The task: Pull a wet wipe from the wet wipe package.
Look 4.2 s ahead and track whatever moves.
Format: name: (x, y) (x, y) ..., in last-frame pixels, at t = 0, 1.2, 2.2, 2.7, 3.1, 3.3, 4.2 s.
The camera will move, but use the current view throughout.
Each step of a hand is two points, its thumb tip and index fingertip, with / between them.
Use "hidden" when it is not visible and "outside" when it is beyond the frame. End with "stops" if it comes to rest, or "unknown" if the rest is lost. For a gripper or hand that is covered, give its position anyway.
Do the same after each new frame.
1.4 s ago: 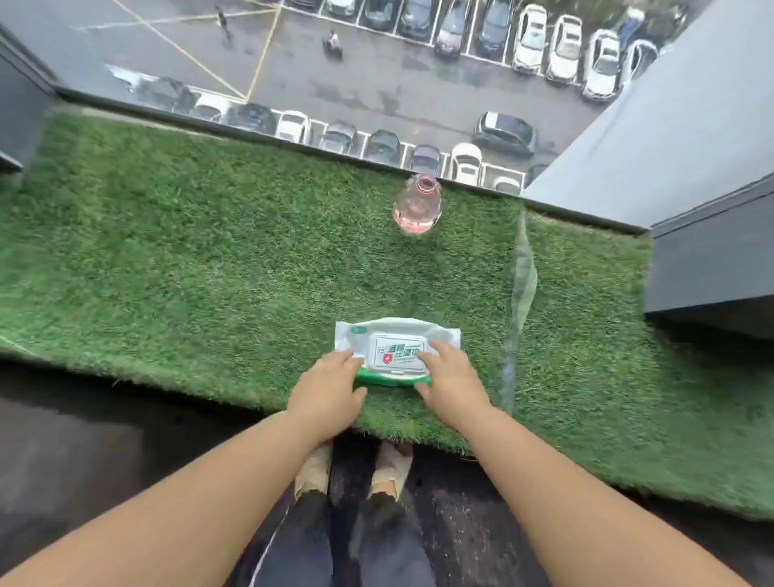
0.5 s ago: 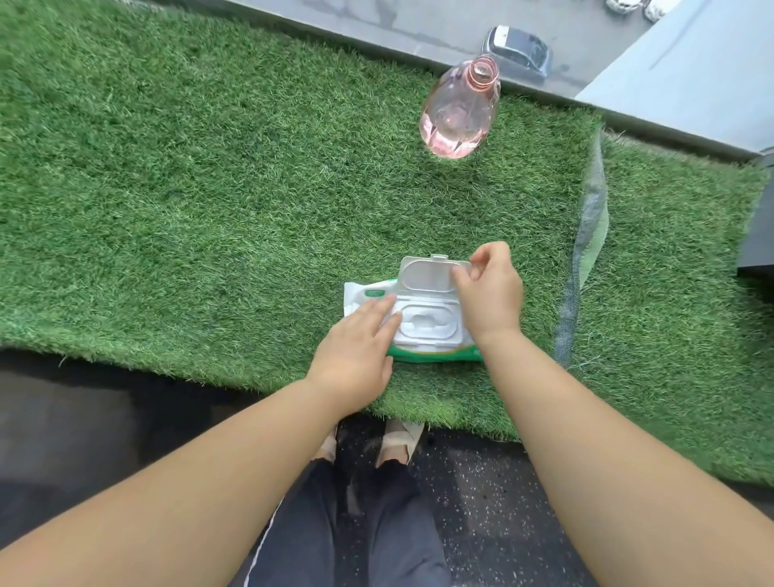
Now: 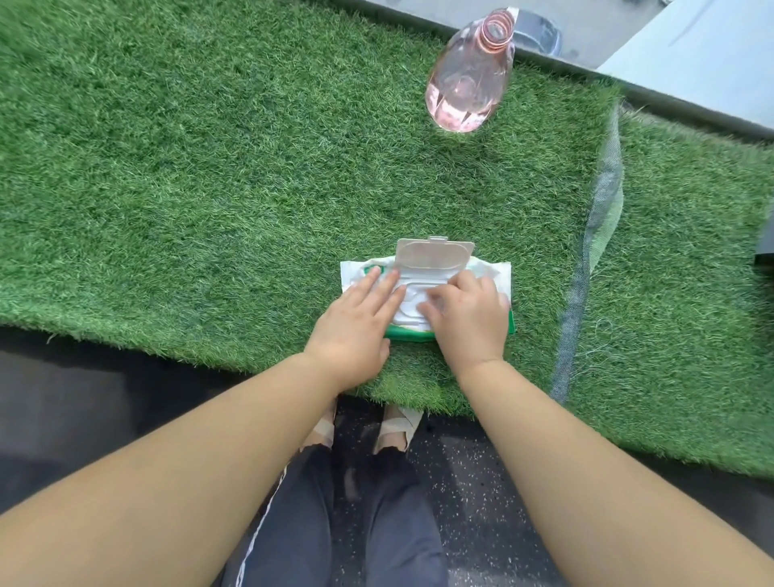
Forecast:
white and green wet wipe package: (427, 298) (429, 307) (434, 306) (438, 311) (433, 311) (418, 315) (430, 306)
white wet wipe: (418, 303) (430, 303) (462, 292) (446, 308) (467, 313) (459, 312) (490, 319)
left hand: (393, 328)/(404, 269) (382, 332)/(415, 282) (402, 335)/(429, 287) (415, 290)/(415, 299) (441, 320)/(445, 301) (415, 320)/(420, 315) (445, 347)/(442, 303)
right hand: (425, 302)/(436, 300) (436, 289)/(437, 292) (448, 285)/(459, 274) (459, 296)/(484, 296) (475, 294)/(466, 283) (449, 319)/(458, 313) (475, 325)/(490, 325)

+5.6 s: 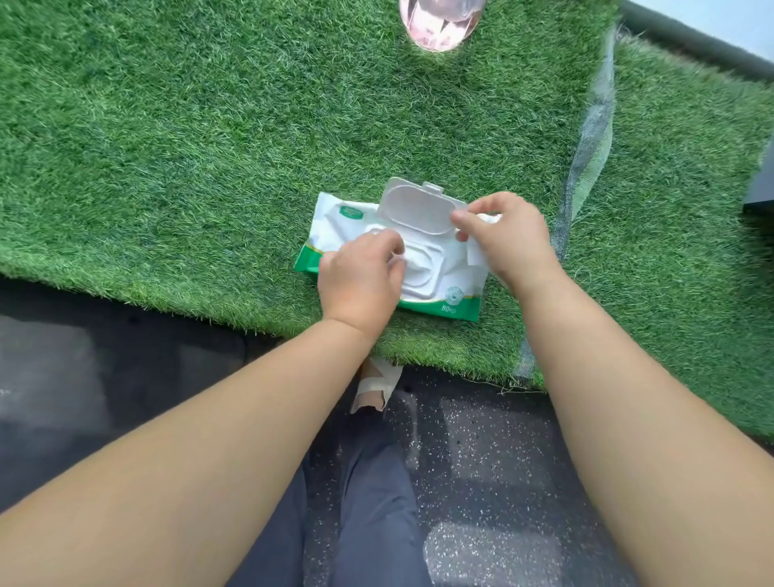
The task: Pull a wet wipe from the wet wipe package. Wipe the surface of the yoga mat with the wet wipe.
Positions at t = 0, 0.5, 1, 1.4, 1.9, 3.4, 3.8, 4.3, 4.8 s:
white and green wet wipe package: (397, 258) (392, 257) (410, 254) (406, 257) (381, 264) stops
white wet wipe: (479, 246) (454, 296) (470, 266) (457, 266) (407, 261) hidden hidden hidden hidden
left hand: (400, 253)/(397, 252) (396, 297)/(399, 265) (373, 251)/(390, 243) (386, 308)/(397, 250) (397, 225)/(392, 222) unknown
right hand: (452, 208)/(462, 217) (422, 270)/(435, 286) (467, 238)/(465, 234) (421, 269)/(444, 260) (425, 236)/(422, 207) unknown

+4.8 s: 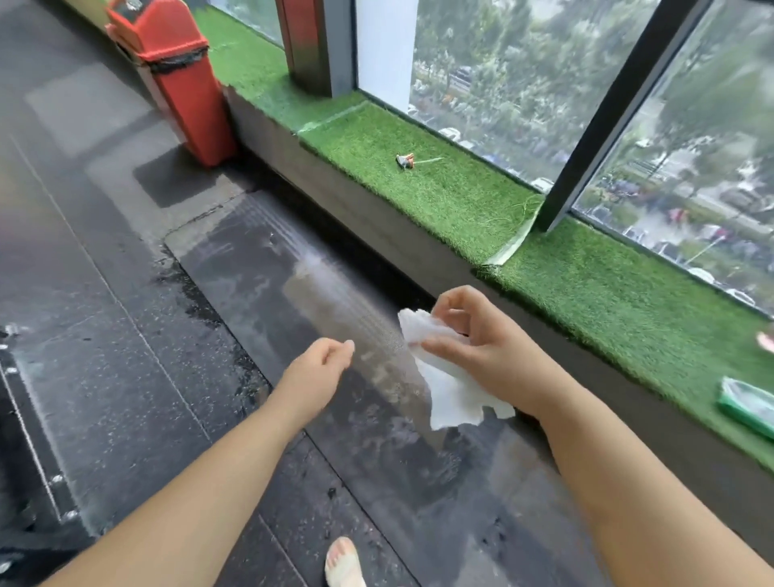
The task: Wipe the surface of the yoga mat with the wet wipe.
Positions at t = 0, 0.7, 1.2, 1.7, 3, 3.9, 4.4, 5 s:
white wet wipe: (450, 373) (431, 380) (398, 356) (436, 398) (439, 535) (407, 548) (420, 526) (443, 497)
left hand: (351, 338)/(354, 356) (418, 343)/(414, 359) (404, 308)/(394, 307) (429, 376)/(446, 396) (407, 506)/(416, 495) (395, 522)/(409, 500) stops
right hand: (415, 338)/(432, 319) (467, 386)/(514, 365) (439, 345)/(438, 353) (418, 404)/(419, 396) (438, 535)/(444, 532) (411, 553)/(406, 550) (425, 531)/(421, 529) (447, 502)/(445, 500)

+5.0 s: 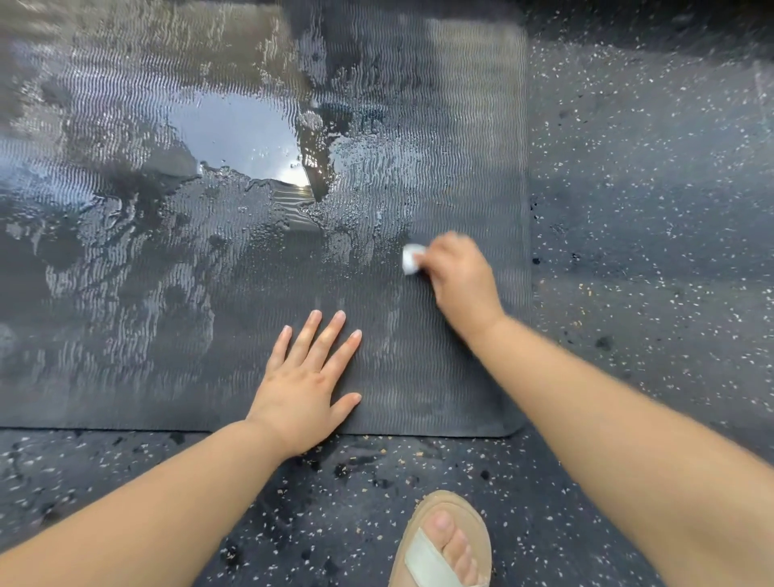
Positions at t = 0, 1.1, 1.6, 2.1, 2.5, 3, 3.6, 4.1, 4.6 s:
white wet wipe: (414, 258) (474, 326) (491, 414) (494, 273) (475, 406) (424, 423) (428, 274) (458, 161) (466, 327)
left hand: (360, 386)/(353, 325) (404, 352)/(405, 292) (403, 354)/(405, 298) (399, 355)/(404, 296) (398, 357)/(401, 303) (378, 379)/(384, 329) (361, 302)/(361, 263) (378, 281)/(371, 232) (385, 266)/(371, 247)
right hand: (429, 257)/(423, 260) (491, 322)/(479, 331) (506, 413)/(491, 408) (513, 278)/(503, 281) (493, 391)/(477, 393) (440, 425)/(427, 424) (446, 284)/(432, 278) (474, 154)/(461, 152) (485, 321)/(464, 326)

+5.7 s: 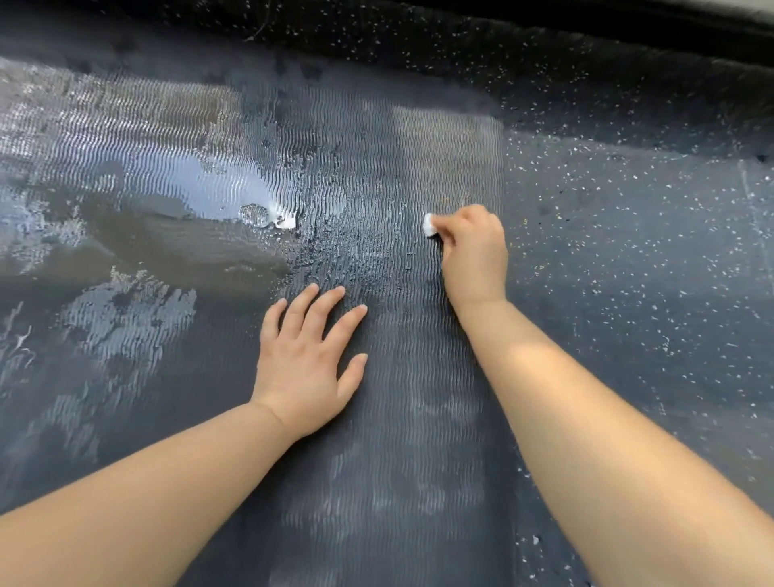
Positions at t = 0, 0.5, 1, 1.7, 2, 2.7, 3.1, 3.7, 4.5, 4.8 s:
white wet wipe: (431, 225) (413, 251) (390, 288) (412, 228) (464, 85) (474, 101) (472, 241) (445, 167) (389, 302) (396, 422)
left hand: (357, 349)/(347, 315) (354, 249)/(338, 215) (351, 244)/(338, 218) (351, 244)/(337, 221) (351, 244)/(338, 220) (351, 244)/(337, 222) (351, 244)/(337, 221) (351, 243)/(337, 215) (352, 248)/(344, 211) (340, 345)/(336, 297)
right hand: (443, 226)/(435, 221) (430, 246)/(414, 251) (402, 278)/(392, 283) (426, 232)/(411, 227) (476, 81)/(469, 78) (486, 96)/(481, 99) (483, 245)/(475, 241) (459, 166)/(451, 166) (404, 309)/(399, 307) (414, 424)/(400, 424)

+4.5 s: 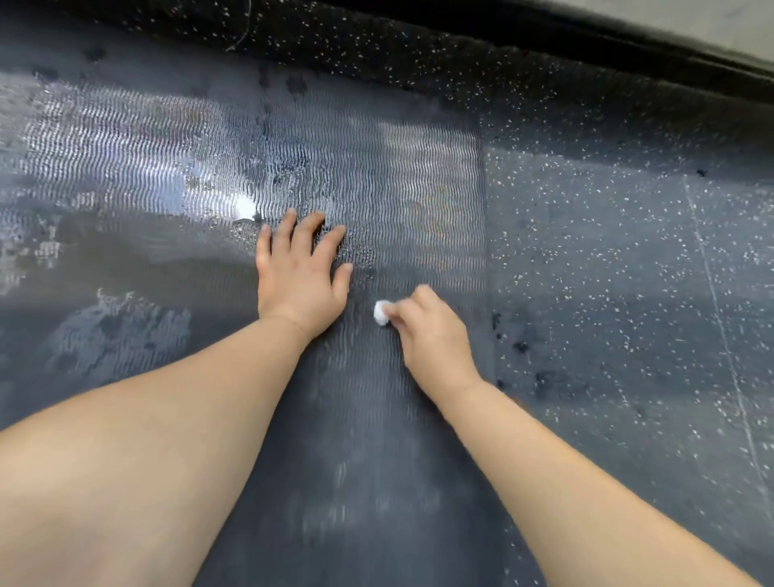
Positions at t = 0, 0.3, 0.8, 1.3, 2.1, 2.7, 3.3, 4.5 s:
white wet wipe: (382, 312) (393, 426) (424, 448) (457, 310) (437, 359) (391, 496) outside (303, 541)
left hand: (344, 261)/(335, 224) (337, 357)/(331, 310) (342, 484)/(330, 431) (332, 507)/(330, 437) (330, 514)/(330, 443) (313, 547)/(319, 473) (272, 554)/(259, 481) outside/(244, 506)
right hand: (397, 319)/(392, 318) (409, 427)/(398, 429) (444, 452)/(433, 451) (476, 308)/(464, 300) (456, 355)/(449, 339) (409, 482)/(397, 495) outside (323, 538)/(308, 547)

